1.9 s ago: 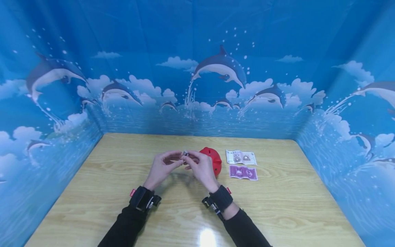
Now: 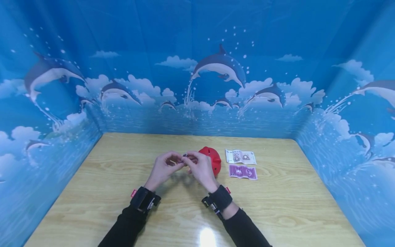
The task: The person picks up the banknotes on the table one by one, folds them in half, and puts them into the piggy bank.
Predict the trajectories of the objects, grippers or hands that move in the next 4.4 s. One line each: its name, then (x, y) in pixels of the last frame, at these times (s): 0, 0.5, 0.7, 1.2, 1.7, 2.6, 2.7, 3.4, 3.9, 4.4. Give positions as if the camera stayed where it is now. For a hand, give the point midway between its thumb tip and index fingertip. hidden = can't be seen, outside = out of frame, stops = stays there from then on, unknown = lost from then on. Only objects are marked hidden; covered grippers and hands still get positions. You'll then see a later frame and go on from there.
gray-brown folded banknote: (185, 156) (185, 157) (186, 156) (185, 157) (189, 155) (188, 152) (188, 152) (197, 148) (202, 145) (207, 144)
left hand: (183, 161) (183, 161) (183, 161) (184, 160) (186, 162) (186, 159) (187, 159) (195, 153) (201, 150) (205, 149)
right hand: (182, 157) (182, 157) (181, 157) (182, 157) (185, 155) (185, 153) (185, 153) (194, 148) (198, 146) (204, 146)

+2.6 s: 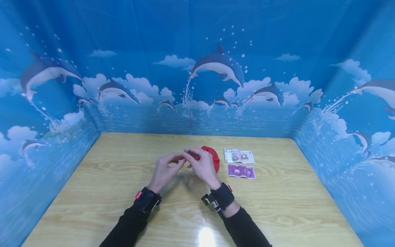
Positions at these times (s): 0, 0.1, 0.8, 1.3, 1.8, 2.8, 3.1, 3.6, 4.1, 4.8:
gray-brown folded banknote: (186, 152) (186, 151) (195, 147) (201, 144) (206, 143) (209, 146) (208, 146) (208, 148) hidden hidden
left hand: (185, 159) (185, 158) (193, 152) (199, 149) (204, 149) (208, 154) stops
right hand: (183, 153) (184, 152) (192, 148) (197, 145) (202, 145) (206, 148) stops

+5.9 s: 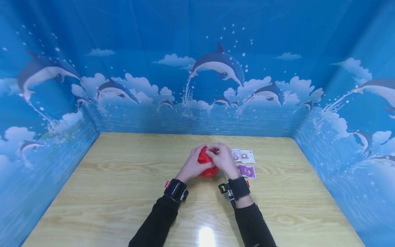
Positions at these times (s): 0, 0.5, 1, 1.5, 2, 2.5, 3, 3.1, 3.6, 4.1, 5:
left hand: (209, 153) (209, 153) (209, 153) (209, 153) (209, 153) (207, 154) (212, 157) (213, 156) (222, 161) (232, 169) (237, 182)
right hand: (206, 151) (206, 152) (207, 152) (207, 152) (209, 149) (214, 149) (222, 152) (225, 152) (244, 157) (245, 164) (244, 169)

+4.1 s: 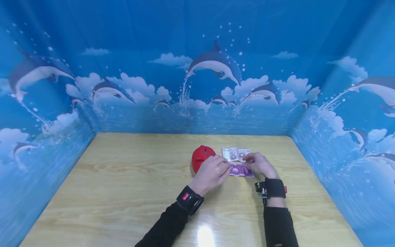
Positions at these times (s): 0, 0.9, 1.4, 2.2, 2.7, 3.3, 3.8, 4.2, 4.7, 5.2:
purple banknote: (240, 170) (239, 170) (238, 172) (237, 167) (238, 162) (237, 161) (233, 158) (232, 158) (235, 156) (235, 155)
left hand: (230, 168) (234, 181) (233, 184) (234, 175) (233, 164) (230, 162) (228, 159) (228, 158) (228, 155) (228, 153)
right hand: (242, 163) (242, 168) (240, 169) (237, 163) (235, 160) (232, 154) (230, 151) (230, 151) (228, 149) (230, 148)

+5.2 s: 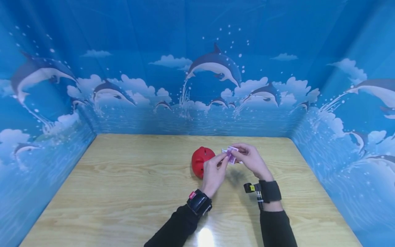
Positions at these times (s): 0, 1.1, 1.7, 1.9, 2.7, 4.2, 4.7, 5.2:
purple banknote: (231, 155) (231, 153) (228, 152) (228, 151) (227, 151) (218, 154) (218, 150) (213, 147)
left hand: (228, 154) (228, 154) (229, 155) (228, 155) (228, 157) (217, 157) (215, 156) (211, 153)
right hand: (230, 149) (231, 151) (229, 152) (228, 152) (226, 152) (216, 153) (213, 153) (210, 150)

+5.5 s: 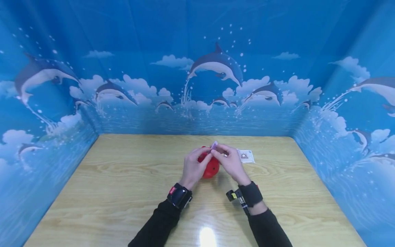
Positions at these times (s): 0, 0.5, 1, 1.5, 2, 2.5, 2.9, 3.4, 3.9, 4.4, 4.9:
left hand: (212, 151) (210, 150) (208, 149) (204, 151) (204, 152) (205, 153) (209, 156) stops

